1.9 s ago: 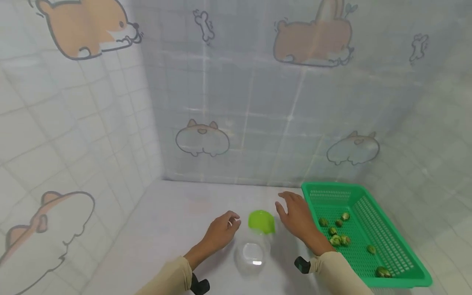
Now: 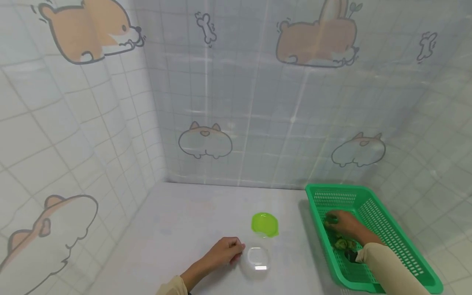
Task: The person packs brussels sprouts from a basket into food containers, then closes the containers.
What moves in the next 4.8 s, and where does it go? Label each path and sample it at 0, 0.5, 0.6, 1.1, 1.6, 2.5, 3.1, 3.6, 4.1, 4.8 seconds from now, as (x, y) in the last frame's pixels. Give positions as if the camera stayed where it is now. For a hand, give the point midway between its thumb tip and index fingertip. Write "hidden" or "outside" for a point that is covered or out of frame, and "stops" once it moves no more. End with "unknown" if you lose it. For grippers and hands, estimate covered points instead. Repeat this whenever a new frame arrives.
dark green brussels sprout: (327, 224) (327, 223) (327, 224) (330, 221) (333, 211) (296, 220) (275, 235) (259, 247) (255, 255) (255, 255)
right hand: (322, 224) (321, 227) (322, 227) (324, 224) (328, 213) (290, 222) (268, 239) (250, 252) (246, 260) (253, 248)

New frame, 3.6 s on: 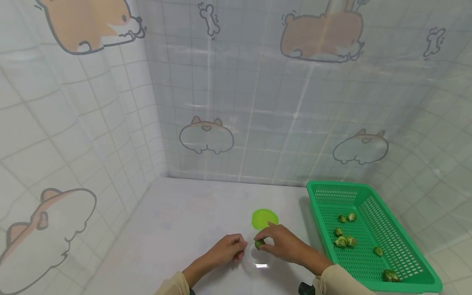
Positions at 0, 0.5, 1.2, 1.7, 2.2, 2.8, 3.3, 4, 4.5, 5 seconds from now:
right hand: (251, 248) (246, 255) (254, 244) (274, 232) (309, 219) (336, 224) (347, 232) (343, 240) (343, 241) (345, 238)

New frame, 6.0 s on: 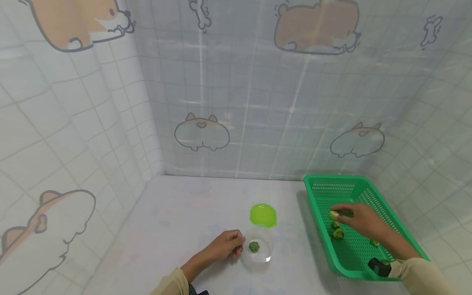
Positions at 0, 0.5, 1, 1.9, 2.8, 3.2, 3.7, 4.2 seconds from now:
light green brussels sprout: (334, 215) (315, 216) (294, 220) (267, 235) (261, 241) stops
right hand: (327, 216) (308, 216) (287, 222) (258, 237) (252, 246) (252, 246) (256, 242) (275, 232)

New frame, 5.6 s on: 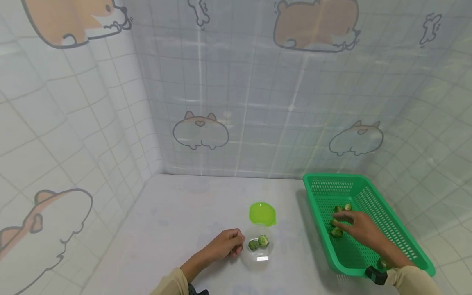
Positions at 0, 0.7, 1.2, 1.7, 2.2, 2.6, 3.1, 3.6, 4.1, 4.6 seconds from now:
large leafy pale brussels sprout: (336, 232) (336, 232) (336, 231) (337, 232) (337, 232) (337, 232) (337, 231) (336, 228) (336, 221) (335, 211)
right hand: (329, 223) (333, 229) (331, 232) (334, 233) (334, 235) (334, 235) (334, 234) (333, 231) (332, 224) (329, 213)

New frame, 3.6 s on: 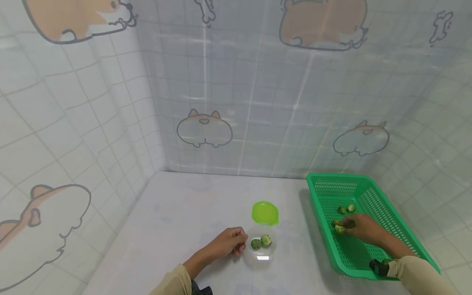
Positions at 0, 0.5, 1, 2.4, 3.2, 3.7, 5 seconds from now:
large leafy pale brussels sprout: (340, 229) (340, 222) (339, 212) (289, 226) (263, 243) (256, 249) (256, 252)
right hand: (336, 232) (335, 225) (333, 214) (284, 228) (257, 246) (249, 254) (252, 252)

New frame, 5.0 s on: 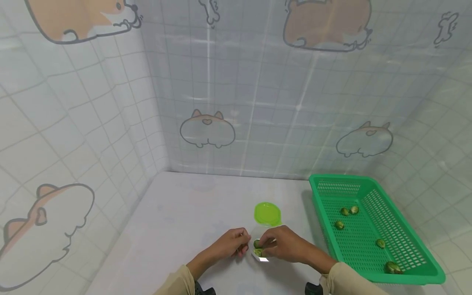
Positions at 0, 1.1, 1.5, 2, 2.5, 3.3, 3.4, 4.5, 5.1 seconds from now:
right hand: (255, 253) (286, 232) (308, 221) (326, 214) (334, 217) (332, 225) (332, 225) (333, 223) (332, 219)

